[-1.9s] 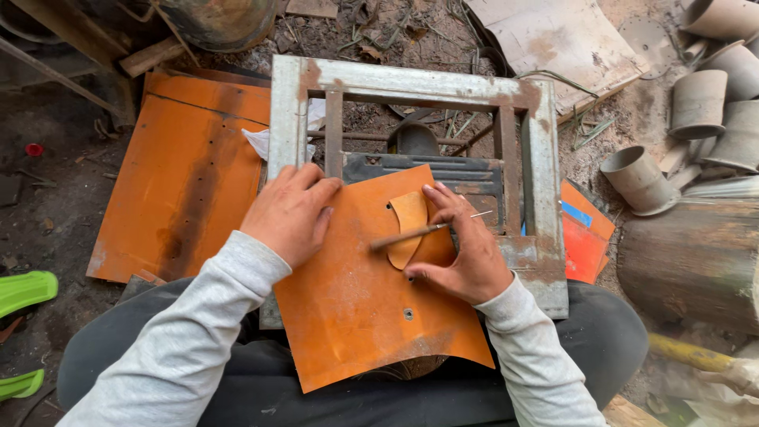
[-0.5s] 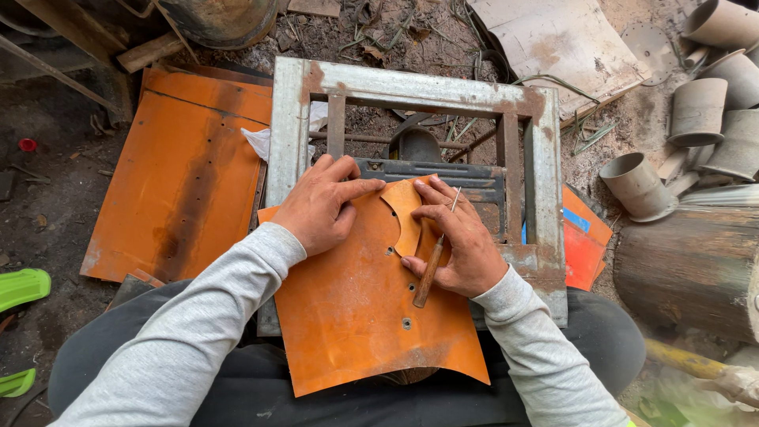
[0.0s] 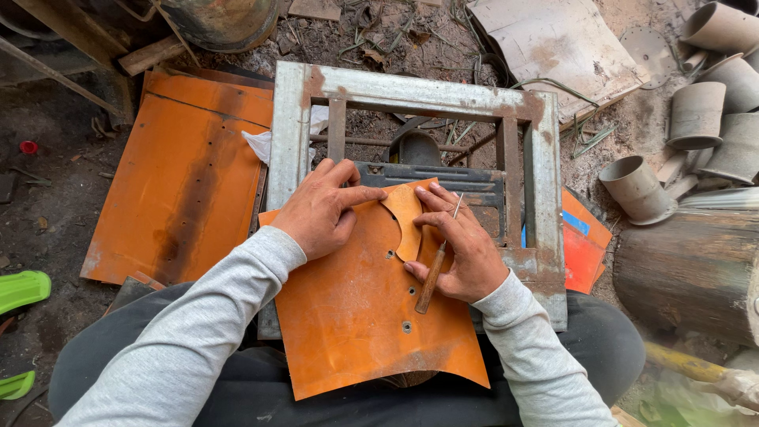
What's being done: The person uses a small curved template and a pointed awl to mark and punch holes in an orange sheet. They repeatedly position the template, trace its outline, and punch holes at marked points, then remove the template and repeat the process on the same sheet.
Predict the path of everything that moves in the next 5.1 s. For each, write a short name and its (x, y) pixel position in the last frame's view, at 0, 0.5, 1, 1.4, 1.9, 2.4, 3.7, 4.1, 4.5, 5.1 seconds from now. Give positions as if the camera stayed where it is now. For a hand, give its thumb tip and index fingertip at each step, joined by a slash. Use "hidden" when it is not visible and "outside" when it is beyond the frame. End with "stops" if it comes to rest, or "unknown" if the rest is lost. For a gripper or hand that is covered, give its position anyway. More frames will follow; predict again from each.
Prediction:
wooden-handled awl: (439, 257) (438, 256) (439, 255) (439, 254) (438, 256) (438, 255) (438, 258) (446, 258) (440, 260) (467, 220)
left hand: (347, 211)/(381, 193) (347, 209)/(381, 193) (347, 209)/(383, 190) (347, 209)/(383, 190) (367, 200)/(392, 176) (382, 194)/(402, 180) (389, 197)/(411, 185) (389, 195)/(410, 184) (391, 196)/(411, 185) (402, 260)/(415, 231)
right hand: (406, 267)/(417, 224) (409, 266)/(418, 226) (408, 262)/(419, 225) (410, 262)/(419, 226) (410, 262)/(419, 227) (409, 263)/(420, 226) (406, 267)/(420, 227) (421, 265)/(422, 229) (414, 264)/(426, 230) (456, 228)/(458, 189)

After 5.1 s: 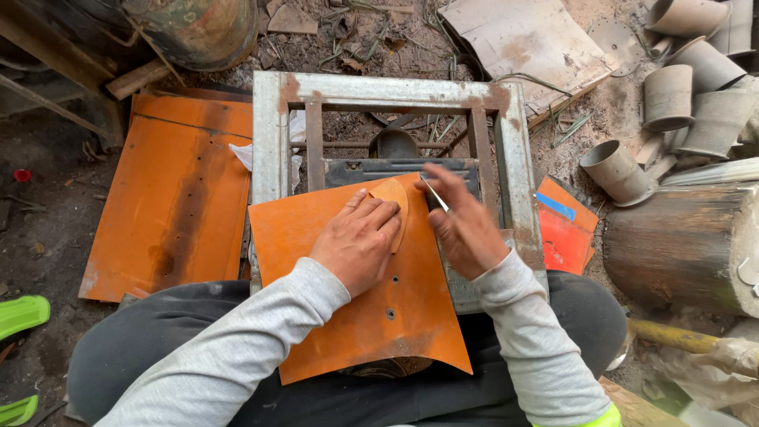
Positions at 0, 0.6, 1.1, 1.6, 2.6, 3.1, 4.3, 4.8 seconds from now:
wooden-handled awl: (441, 202) (456, 178) (451, 186) (454, 232) (418, 303) (408, 301) (390, 128) (393, 128)
left hand: (384, 247)/(395, 217) (388, 239)/(394, 216) (386, 246)/(393, 223) (386, 246)/(396, 219) (387, 230)/(391, 225) (386, 230)/(389, 224) (392, 236)/(396, 219) (392, 236)/(397, 219)
right hand: (432, 210)/(430, 174) (421, 173)/(414, 175) (423, 179)/(411, 182) (432, 209)/(421, 207) (397, 274)/(387, 266) (390, 273)/(383, 264) (371, 150)/(376, 164) (369, 153)/(377, 168)

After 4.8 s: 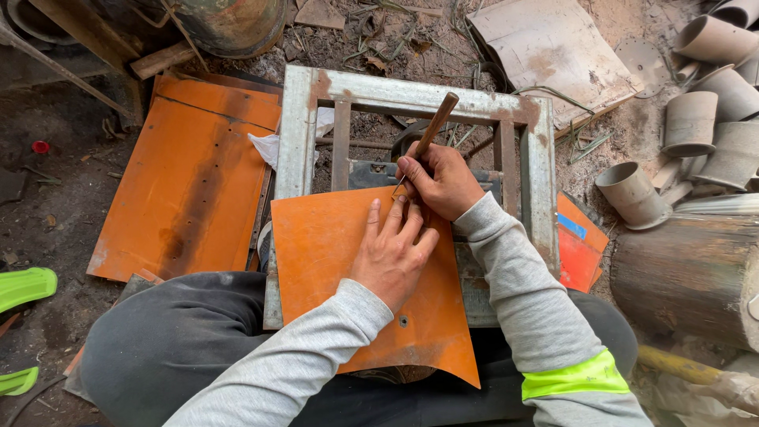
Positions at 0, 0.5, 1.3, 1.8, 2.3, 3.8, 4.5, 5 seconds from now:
small curved orange template: (417, 210) (421, 207) (414, 209) (413, 229) (414, 227) (418, 228) (254, 358) (261, 424)
wooden-handled awl: (427, 138) (537, 117) (431, 191) (422, 179) (443, 203) (515, 266) (504, 272) (503, 271)
left hand: (415, 247)/(422, 230) (409, 244)/(421, 225) (408, 252)/(398, 189) (411, 256)/(393, 188) (412, 251)/(391, 186) (403, 259)/(396, 245) (235, 294)/(240, 308) (274, 341)/(272, 342)
right hand: (401, 160)/(406, 176) (503, 136)/(502, 150) (412, 218)/(411, 216) (411, 201)/(411, 194) (417, 207)/(411, 203) (494, 237)/(484, 231) (488, 237)/(473, 234) (488, 237)/(472, 235)

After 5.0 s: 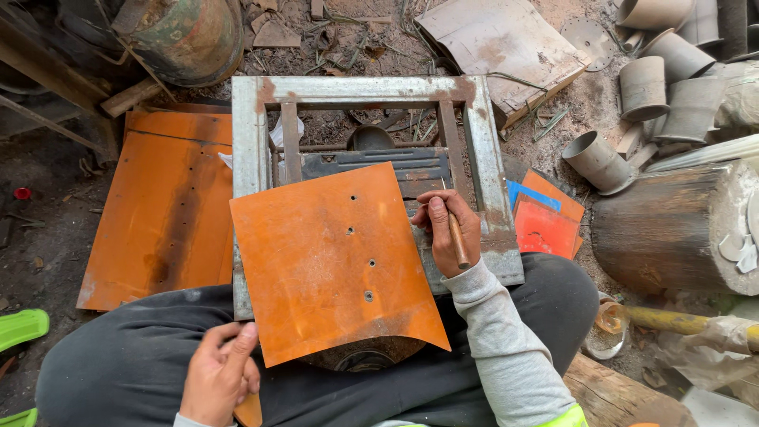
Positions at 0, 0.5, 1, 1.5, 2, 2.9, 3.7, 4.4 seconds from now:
small curved orange template: (248, 408) (256, 399) (338, 308) (417, 222) (417, 223) (398, 222) (405, 237) (403, 236)
wooden-handled awl: (454, 229) (459, 225) (419, 296) (445, 269) (441, 266) (448, 224) (434, 277) (439, 279)
left hand: (252, 328)/(254, 333) (265, 322)/(263, 323) (309, 210)/(320, 234) (360, 186)/(364, 175) (333, 181)/(335, 171) (351, 193)/(356, 182) (367, 226)/(385, 210) (366, 227)/(383, 208)
right hand: (434, 199)/(421, 201) (439, 194)/(426, 195) (375, 296)/(382, 264) (422, 240)/(429, 239) (423, 238)/(432, 239) (423, 221)/(424, 208) (405, 266)/(422, 250) (412, 274)/(421, 240)

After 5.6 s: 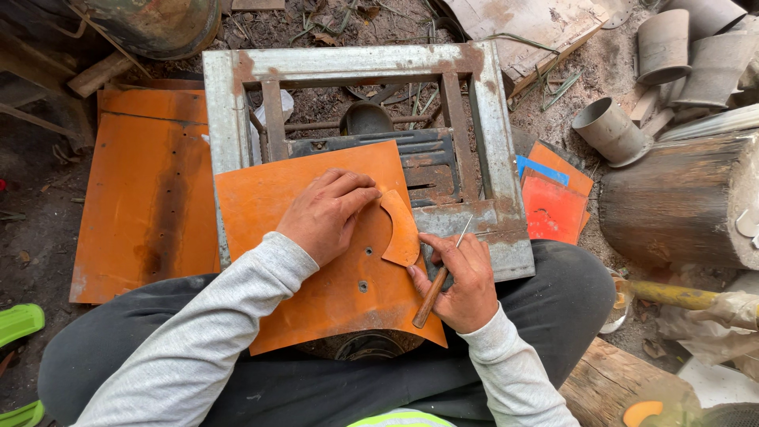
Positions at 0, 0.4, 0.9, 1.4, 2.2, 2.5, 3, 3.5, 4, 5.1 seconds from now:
small curved orange template: (401, 229) (404, 228) (397, 207) (398, 224) (399, 228) (398, 229) (405, 238) (412, 238) (410, 242) (404, 233)
wooden-handled awl: (441, 276) (440, 271) (464, 237) (440, 260) (437, 267) (436, 268) (440, 284) (449, 252) (433, 240) (434, 275)
left hand: (356, 211)/(373, 193) (388, 223)/(384, 186) (387, 252)/(393, 241) (364, 214)/(371, 193) (351, 210)/(369, 189) (346, 217)/(366, 203) (374, 249)/(376, 225) (353, 209)/(353, 197) (357, 208)/(367, 189) (351, 217)/(386, 197)
right hand: (412, 270)/(422, 236) (409, 268)/(423, 233) (438, 225)/(449, 197) (412, 269)/(415, 221) (408, 274)/(412, 240) (408, 275)/(411, 239) (413, 263)/(415, 240) (432, 253)/(421, 233) (412, 243)/(401, 222) (409, 272)/(413, 245)

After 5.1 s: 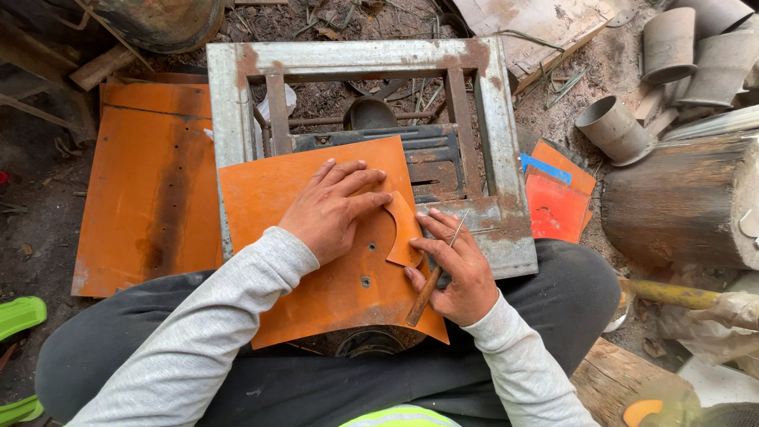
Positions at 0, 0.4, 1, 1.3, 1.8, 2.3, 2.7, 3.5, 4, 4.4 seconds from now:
wooden-handled awl: (435, 273) (445, 273) (442, 274) (444, 273) (443, 271) (443, 272) (442, 272) (441, 271) (441, 270) (469, 268)
left hand: (353, 213)/(389, 194) (349, 214)/(385, 194) (352, 213)/(383, 194) (350, 205)/(378, 183) (352, 211)/(382, 194) (353, 210)/(382, 194) (352, 205)/(378, 179) (354, 209)/(381, 194) (351, 211)/(381, 193) (347, 204)/(379, 166)
right hand: (410, 270)/(415, 242) (419, 271)/(423, 243) (418, 268)/(421, 245) (417, 268)/(422, 245) (417, 267)/(420, 245) (419, 267)/(422, 246) (417, 267)/(423, 250) (416, 267)/(421, 249) (415, 266)/(420, 248) (439, 257)/(441, 233)

